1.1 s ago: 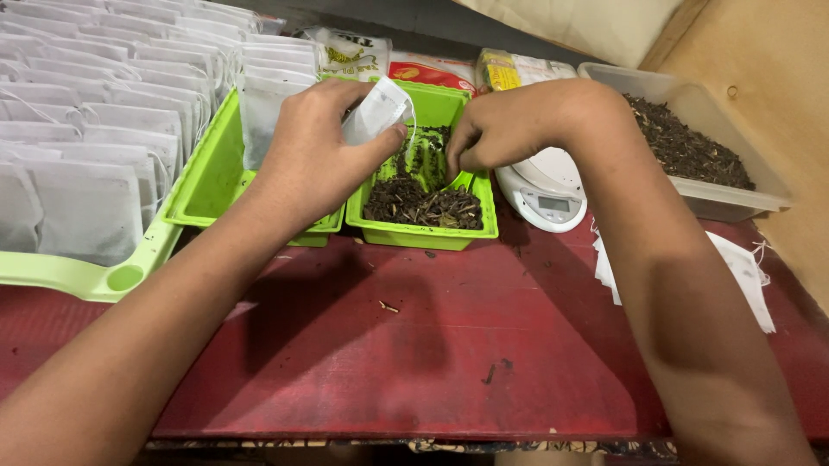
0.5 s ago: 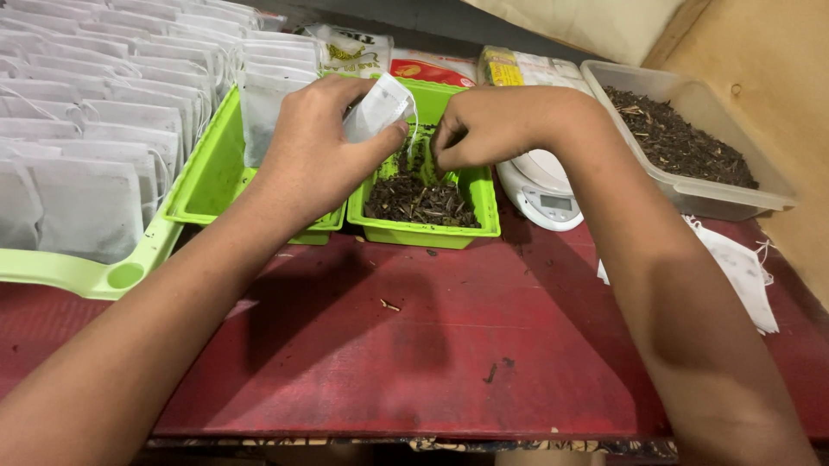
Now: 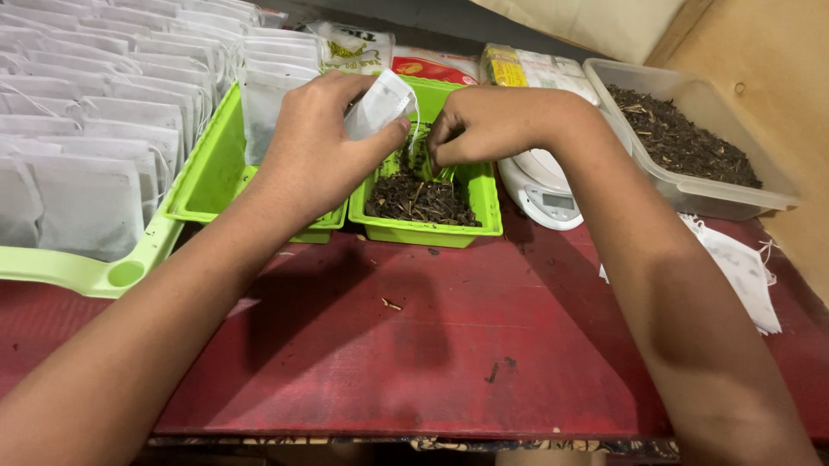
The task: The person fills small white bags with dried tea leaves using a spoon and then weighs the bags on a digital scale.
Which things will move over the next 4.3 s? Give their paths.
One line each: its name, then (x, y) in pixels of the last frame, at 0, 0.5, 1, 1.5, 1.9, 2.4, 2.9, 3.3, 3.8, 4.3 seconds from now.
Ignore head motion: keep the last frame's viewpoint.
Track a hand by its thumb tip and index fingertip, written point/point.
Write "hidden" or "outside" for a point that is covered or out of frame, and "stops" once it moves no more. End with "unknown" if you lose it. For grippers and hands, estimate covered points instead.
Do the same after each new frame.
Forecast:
white drawstring tea bag: (382, 106) (381, 106) (380, 105) (389, 124) (395, 138) (400, 147) (400, 145) (402, 145) (386, 136) (386, 139)
green plastic spoon: (435, 173) (438, 174) (436, 165) (462, 143) (480, 122) (469, 117) (458, 118) (451, 119) (432, 115) (422, 120)
left hand: (402, 123)/(387, 106) (402, 123)/(390, 99) (400, 122)/(390, 96) (406, 146)/(398, 106) (408, 171)/(398, 118) (427, 177)/(414, 128) (427, 177)/(416, 102) (426, 181)/(411, 82) (421, 161)/(398, 71) (421, 167)/(401, 69)
right hand: (441, 160)/(444, 176) (440, 158)/(436, 181) (456, 138)/(461, 160) (488, 102)/(482, 128) (512, 78)/(519, 103) (502, 70)/(490, 99) (482, 79)/(480, 108) (475, 83)/(488, 108) (462, 86)/(468, 102) (450, 98)/(441, 114)

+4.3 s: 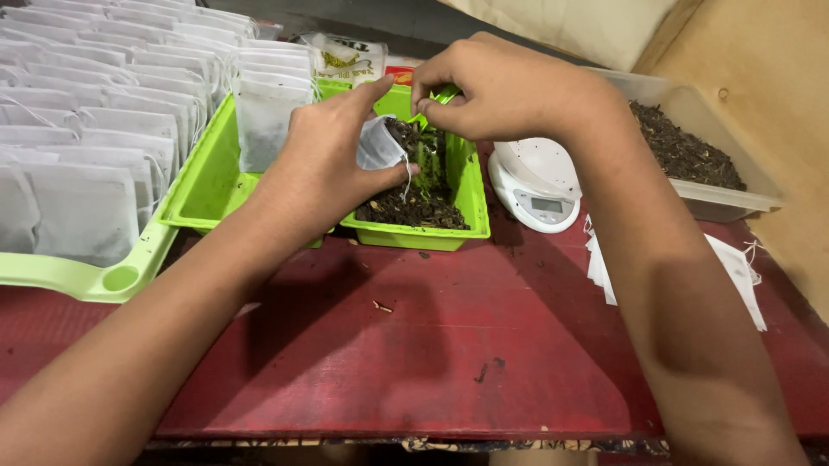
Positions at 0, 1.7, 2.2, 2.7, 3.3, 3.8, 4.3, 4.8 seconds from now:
white drawstring tea bag: (378, 146) (358, 123) (354, 129) (349, 133) (415, 140) (428, 142) (458, 116) (465, 140)
green plastic spoon: (412, 128) hidden (453, 98) (430, 164) (462, 175) hidden hidden hidden
left hand: (413, 173)/(392, 79) (391, 130)/(396, 103) (377, 122)/(401, 110) (362, 111)/(417, 122) (426, 132)/(422, 114) (434, 140)/(407, 126) (450, 187)/(439, 180) (448, 201)/(448, 191)

